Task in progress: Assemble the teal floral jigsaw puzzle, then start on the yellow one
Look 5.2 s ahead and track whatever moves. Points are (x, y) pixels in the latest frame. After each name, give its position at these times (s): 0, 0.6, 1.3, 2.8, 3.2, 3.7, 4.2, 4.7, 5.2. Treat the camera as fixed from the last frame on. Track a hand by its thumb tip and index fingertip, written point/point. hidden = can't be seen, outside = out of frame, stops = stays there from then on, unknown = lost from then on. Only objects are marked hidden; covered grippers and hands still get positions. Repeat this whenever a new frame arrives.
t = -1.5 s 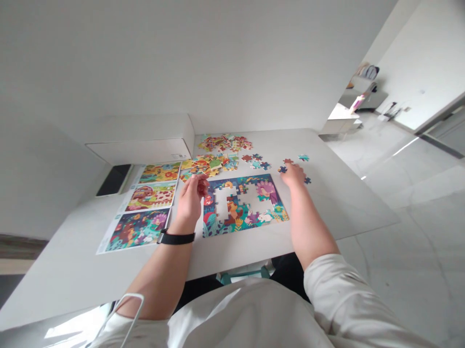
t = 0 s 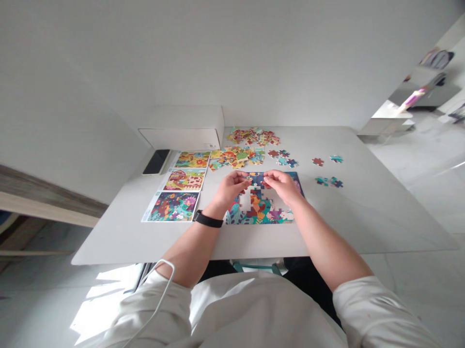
left hand: (254, 181)/(247, 178) (253, 180)/(245, 177) (251, 186)/(253, 179) (250, 189)/(254, 186) (250, 190)/(255, 187) (250, 191)/(256, 189) (250, 193)/(256, 190) (252, 196)/(256, 189) (254, 206)/(253, 186)
right hand: (262, 178)/(262, 177) (261, 185)/(257, 181) (261, 186)/(257, 183) (261, 188)/(254, 187) (260, 189)/(254, 188) (261, 191)/(256, 191) (262, 192)/(255, 191) (260, 196)/(255, 191) (260, 200)/(255, 190)

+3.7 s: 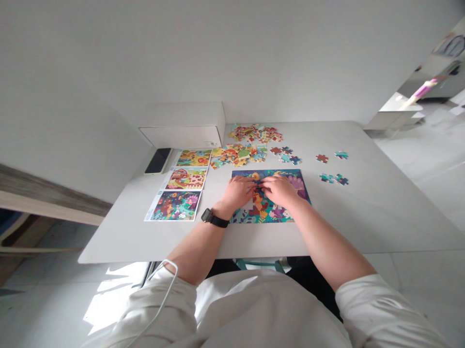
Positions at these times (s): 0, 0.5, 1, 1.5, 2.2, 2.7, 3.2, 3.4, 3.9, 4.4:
teal and navy puzzle piece: (328, 178) (328, 178) (328, 178) (328, 178) (328, 178) (328, 178) (324, 176) (321, 175) (275, 171) (266, 178)
left hand: (252, 189)/(258, 187) (252, 191)/(258, 188) (254, 194)/(258, 187) (256, 204)/(255, 184) (256, 190)/(255, 180) (255, 184)/(255, 178) (256, 184)/(256, 176) (255, 184)/(256, 176) (261, 182)/(258, 180) (261, 180)/(254, 183)
right hand: (263, 189)/(258, 189) (264, 190)/(257, 189) (262, 194)/(257, 189) (263, 199)/(257, 188) (287, 174)/(283, 168) (323, 180)/(319, 171) (322, 180)/(323, 172) (317, 175)/(319, 172) (277, 173)/(279, 174) (267, 180)/(269, 183)

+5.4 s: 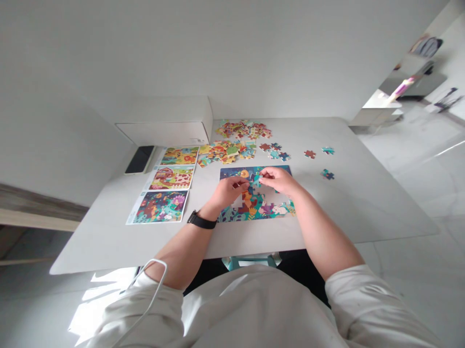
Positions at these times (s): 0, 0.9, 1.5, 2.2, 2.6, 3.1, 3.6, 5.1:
teal and navy puzzle piece: (256, 178) (258, 184) (258, 184) (259, 185) (258, 184) (269, 175) (268, 183) (271, 185)
left hand: (250, 184)/(247, 188) (248, 193)/(252, 187) (251, 197)/(255, 193) (251, 198)/(255, 196) (252, 199)/(254, 197) (251, 199)/(252, 198) (253, 197)/(255, 194) (268, 203)/(273, 195)
right hand: (258, 180)/(260, 180) (262, 186)/(259, 184) (262, 186)/(259, 185) (263, 188)/(261, 185) (263, 187)/(261, 186) (270, 176)/(274, 175) (272, 185)/(272, 184) (273, 184)/(270, 183)

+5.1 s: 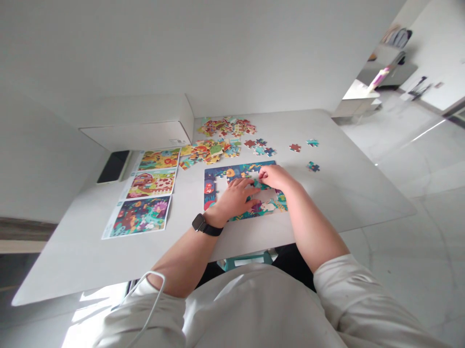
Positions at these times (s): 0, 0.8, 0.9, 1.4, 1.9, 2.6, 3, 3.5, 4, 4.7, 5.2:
navy puzzle piece with teal leaves: (313, 166) (313, 166) (313, 166) (313, 166) (294, 163) (262, 156) (245, 171) stops
left hand: (257, 201)/(261, 192) (255, 199)/(260, 192) (255, 198)/(260, 192) (254, 192)/(257, 185) (243, 175)/(246, 168) (237, 170)/(236, 163) (244, 174)/(239, 173) (240, 170)/(233, 174) (243, 172)/(239, 176) stops
right hand: (261, 181)/(258, 180) (260, 185)/(256, 181) (260, 185)/(256, 181) (280, 156)/(277, 155) unknown

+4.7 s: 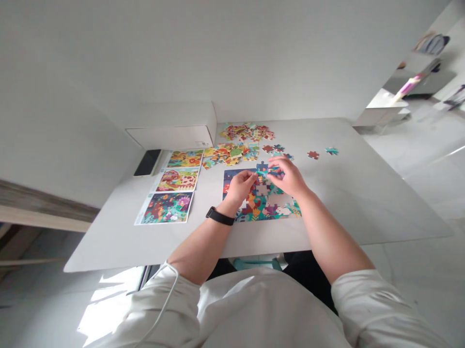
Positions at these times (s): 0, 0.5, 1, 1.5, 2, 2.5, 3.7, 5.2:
navy puzzle piece with teal leaves: (262, 169) (263, 170) (268, 179) (270, 184) stops
left hand: (260, 172)/(255, 181) (260, 173)/(257, 179) (260, 182)/(263, 180) (266, 193)/(269, 184) (267, 195)/(269, 185) (267, 195)/(269, 185) (266, 206)/(267, 183) (259, 181)/(253, 194)
right hand: (266, 175)/(268, 169) (269, 176)/(267, 174) (277, 179)/(272, 177) (276, 182)/(269, 181) (275, 182)/(268, 181) (275, 181)/(268, 181) (270, 200)/(265, 181) (328, 154)/(333, 151)

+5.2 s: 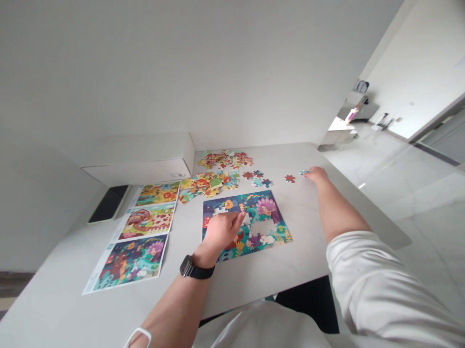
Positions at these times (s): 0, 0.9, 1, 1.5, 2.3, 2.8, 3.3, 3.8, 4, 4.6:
teal and white puzzle piece: (304, 173) (252, 208) (248, 212) (246, 213) (249, 213) (252, 216) (253, 217) stops
left hand: (243, 214)/(238, 228) (249, 212)/(243, 209) (249, 213)/(242, 210) (243, 207)/(238, 210) (247, 210)/(240, 212) (251, 213)/(243, 215) (243, 204)/(241, 213) (250, 214)/(243, 219) (251, 214)/(243, 220) (239, 207)/(236, 218)
right hand: (304, 176)/(307, 173) (255, 204)/(259, 201) (251, 207)/(256, 204) (249, 208)/(249, 206) (253, 206)/(252, 204) (253, 212)/(252, 208) (255, 211)/(255, 208) (254, 211)/(255, 208) (255, 212)/(256, 209) (257, 212)/(260, 209)

